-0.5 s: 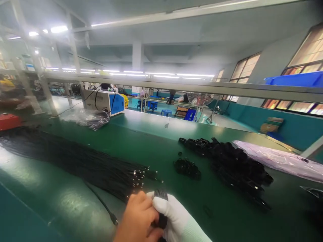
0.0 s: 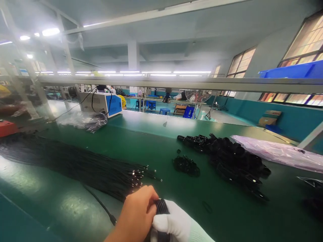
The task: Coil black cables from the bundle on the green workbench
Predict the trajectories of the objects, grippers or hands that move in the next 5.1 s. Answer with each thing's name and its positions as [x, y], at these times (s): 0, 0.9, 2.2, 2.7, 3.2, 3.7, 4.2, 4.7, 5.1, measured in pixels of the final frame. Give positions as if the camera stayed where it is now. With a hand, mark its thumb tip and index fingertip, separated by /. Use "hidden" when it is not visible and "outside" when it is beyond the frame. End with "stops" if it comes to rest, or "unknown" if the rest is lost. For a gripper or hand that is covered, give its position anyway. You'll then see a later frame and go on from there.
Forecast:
black cable: [162, 217] [229, 186] [180, 194] [167, 201] [179, 200] [168, 202] [165, 195] [165, 201] [164, 199]
left hand: [150, 206]/[157, 205] [210, 209]/[215, 215] [154, 210]/[167, 194] [161, 215]/[168, 202] [163, 187]/[164, 186] [166, 196]/[175, 187] [164, 191]/[161, 192] [166, 198]/[160, 201] [158, 195]/[159, 196]
right hand: [155, 220]/[149, 218] [233, 177]/[213, 170] [169, 205]/[165, 183] [164, 210]/[161, 180] [182, 210]/[168, 186] [172, 180]/[158, 193] [164, 200]/[160, 184] [166, 208]/[156, 195] [164, 209]/[156, 194]

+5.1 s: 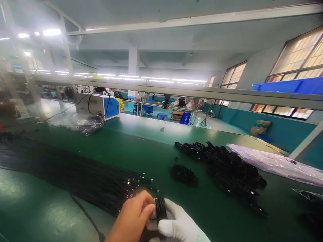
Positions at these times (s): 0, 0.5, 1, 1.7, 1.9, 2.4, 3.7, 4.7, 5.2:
black cable: [161, 215] [158, 215] [159, 217] [157, 216] [158, 217] [157, 221] [159, 211] [159, 208] [160, 210]
left hand: [154, 209]/[155, 211] [150, 205]/[162, 204] [150, 198]/[162, 198] [151, 207]/[159, 194] [158, 197]/[162, 195] [156, 195]/[159, 198] [151, 199]/[160, 200] [152, 195]/[157, 188] [152, 193]/[154, 196]
right hand: [162, 228]/[152, 209] [158, 230]/[149, 206] [167, 201]/[150, 206] [166, 195]/[149, 204] [165, 195]/[150, 207] [157, 212]/[148, 204] [161, 217]/[152, 193] [164, 196]/[149, 205] [166, 198]/[153, 202]

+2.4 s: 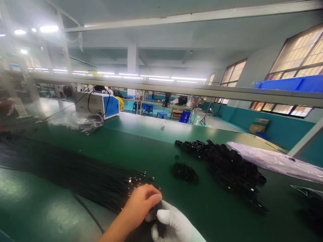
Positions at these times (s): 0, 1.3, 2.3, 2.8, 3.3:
black cable: [159, 218] [161, 209] [161, 205] [162, 208] [162, 226]
left hand: [158, 193]/[161, 196] [153, 197]/[162, 198] [154, 193]/[159, 186] [154, 191]/[156, 195] [144, 176]/[145, 186]
right hand: [160, 210]/[151, 202] [164, 215]/[154, 191] [166, 194]/[151, 203] [168, 196]/[155, 200] [164, 236]/[160, 234]

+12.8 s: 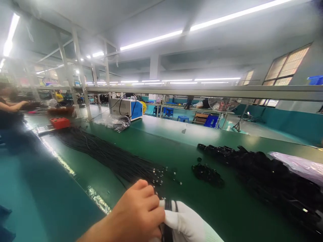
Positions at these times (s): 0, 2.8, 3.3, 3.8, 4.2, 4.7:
black cable: [168, 216] hidden [176, 222] [170, 215] [171, 210] [168, 213]

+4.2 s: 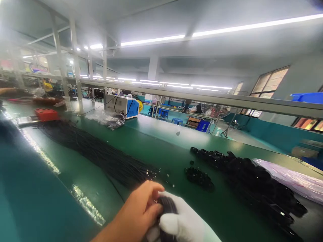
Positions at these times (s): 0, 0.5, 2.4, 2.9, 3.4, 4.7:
black cable: [167, 215] [163, 218] [199, 194] [195, 198] [191, 204] [188, 210]
left hand: [158, 204]/[165, 197] [157, 204]/[158, 200] [183, 177]/[179, 181] unknown
right hand: [161, 223]/[151, 210] [157, 214]/[151, 219] [189, 188]/[190, 186] unknown

